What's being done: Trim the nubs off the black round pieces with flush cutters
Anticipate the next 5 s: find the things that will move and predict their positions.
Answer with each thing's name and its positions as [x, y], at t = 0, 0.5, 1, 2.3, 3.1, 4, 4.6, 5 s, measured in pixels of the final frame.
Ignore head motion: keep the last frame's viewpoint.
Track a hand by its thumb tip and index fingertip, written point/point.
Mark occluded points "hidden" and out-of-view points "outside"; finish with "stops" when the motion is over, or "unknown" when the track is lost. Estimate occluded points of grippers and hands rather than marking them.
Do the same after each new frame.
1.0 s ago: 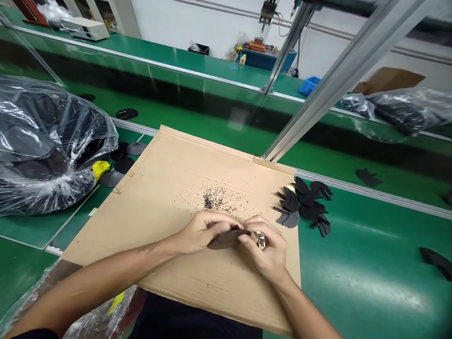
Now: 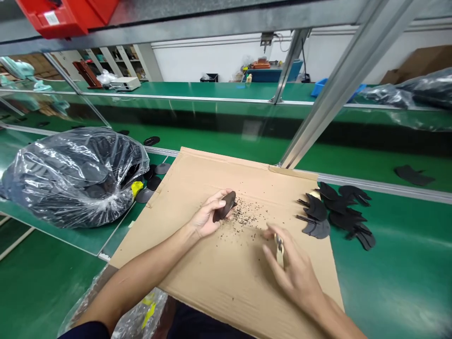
flush cutters with cream handles: [279, 250] [255, 234] [253, 234] [269, 223] [236, 286] [250, 230] [256, 225] [254, 230]
black oval layered piece: [225, 206] [225, 217] [225, 218] [227, 214] [222, 203] [220, 193] [219, 195] [225, 208]
left hand: [227, 203]/[228, 192] [235, 213]/[237, 202] [235, 213]/[236, 203] [232, 209]/[232, 200] [224, 198]/[223, 191] [217, 189]/[216, 185] [217, 190]/[217, 178] [229, 203]/[230, 192]
right hand: [263, 245]/[262, 223] [248, 239]/[246, 220] [248, 237]/[244, 220] [262, 225]/[258, 222] [232, 299]/[226, 300] [242, 232]/[238, 229] [247, 224]/[243, 221] [254, 229]/[249, 221]

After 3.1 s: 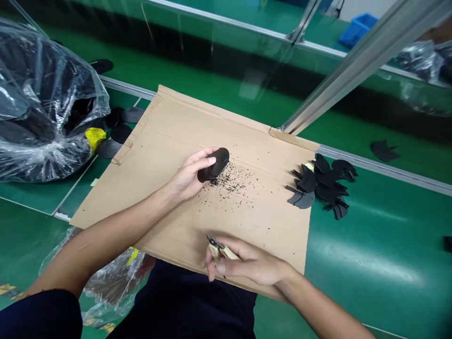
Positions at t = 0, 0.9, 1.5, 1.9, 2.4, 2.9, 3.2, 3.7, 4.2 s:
flush cutters with cream handles: [221, 250] [245, 198] [253, 194] [248, 196] [243, 193] [243, 191] [247, 186] [272, 194] [274, 203]
black oval layered piece: [214, 165] [213, 152] [211, 155] [213, 169] [211, 178] [214, 178] [212, 185] [220, 179] [226, 195]
left hand: [218, 159]/[217, 150] [211, 147]/[209, 142] [211, 148]/[211, 132] [223, 166]/[226, 152] [231, 177]/[230, 169] [231, 177]/[230, 169] [235, 181]/[231, 171] [234, 182]/[223, 177] [233, 198]/[235, 203]
right hand: [216, 264]/[210, 260] [235, 200]/[230, 196] [243, 192]/[237, 187] [247, 196]/[243, 187] [250, 195]/[245, 188] [252, 195]/[244, 191] [259, 191]/[253, 185] [264, 190]/[262, 187] [258, 200]/[257, 198]

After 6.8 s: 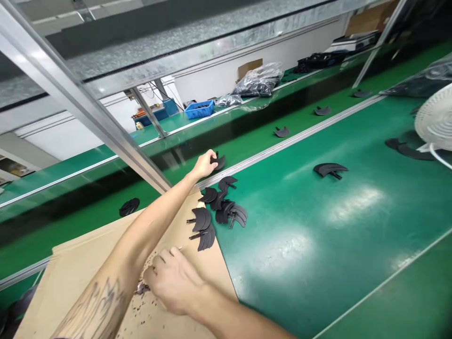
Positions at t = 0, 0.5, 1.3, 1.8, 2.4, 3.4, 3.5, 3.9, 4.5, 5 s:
flush cutters with cream handles: [143, 287] [143, 281] [128, 289] [136, 277] [144, 265] [144, 266] [144, 265] [140, 269] [135, 277] [142, 271]
black crescent piece with stem: [218, 162] [108, 287] [96, 315] [107, 297] [119, 280] [116, 284] [117, 284] [110, 287] [101, 301] [113, 289]
left hand: [214, 165]/[215, 160] [105, 283]/[100, 280] [94, 316]/[97, 307] [71, 294]/[88, 279] outside/[3, 310] outside outside outside outside [1, 325]/[20, 300]
right hand: [156, 290]/[154, 281] [126, 292]/[129, 282] [103, 303]/[130, 303] unknown

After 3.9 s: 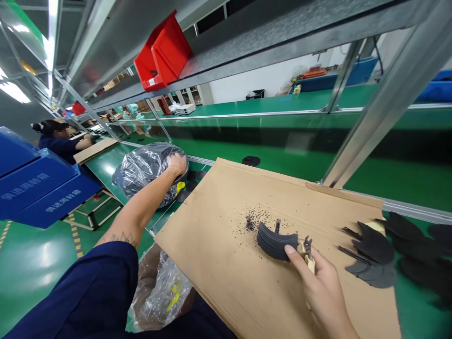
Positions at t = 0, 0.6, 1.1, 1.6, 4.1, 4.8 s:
bunch of black round discs: hidden hidden [199, 185] [209, 192] stops
left hand: [185, 168]/[182, 161] [184, 173]/[182, 170] [194, 189]/[200, 184] [177, 181]/[183, 171] [178, 178]/[180, 167] [185, 185]/[193, 178]
right hand: [283, 241]/[285, 249] [280, 244]/[282, 254] [278, 240]/[278, 244] [278, 241]/[275, 239] [280, 241]/[279, 248] [277, 245]/[280, 254]

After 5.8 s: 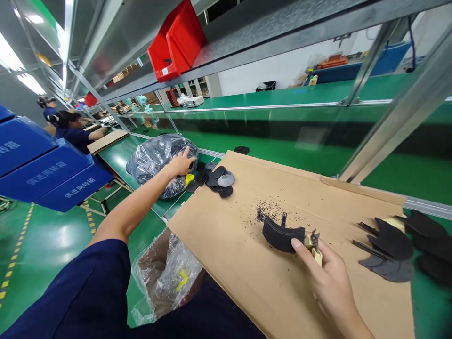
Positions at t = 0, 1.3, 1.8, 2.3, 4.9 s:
flush cutters with cream handles: [315, 250] [322, 250] [322, 252] [321, 254] [319, 258]
right hand: [290, 235]/[292, 243] [296, 233]/[300, 246] [296, 235]/[297, 244] [298, 235]/[301, 249] [297, 239]/[304, 259]

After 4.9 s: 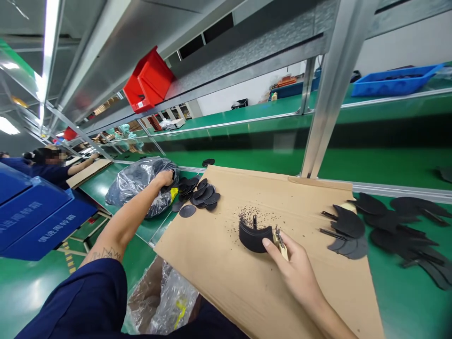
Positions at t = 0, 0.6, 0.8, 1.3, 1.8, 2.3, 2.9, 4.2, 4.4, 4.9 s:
black round disc: hidden hidden hidden hidden hidden hidden hidden [199, 186] [218, 189] [243, 212]
left hand: [177, 179]/[175, 174] [185, 188]/[191, 180] [189, 193]/[192, 183] [169, 181]/[174, 176] [171, 176]/[176, 172] [187, 187]/[191, 183] [210, 201]/[215, 198] [196, 185]/[199, 182] [214, 186]/[214, 181] [235, 212]/[241, 207]
right hand: [261, 232]/[272, 250] [260, 229]/[265, 239] [260, 230]/[264, 238] [260, 232]/[265, 240] [258, 233]/[263, 241] [259, 232]/[266, 246] [263, 229]/[270, 241] [267, 227]/[267, 233] [267, 229]/[269, 236] [263, 231]/[275, 248]

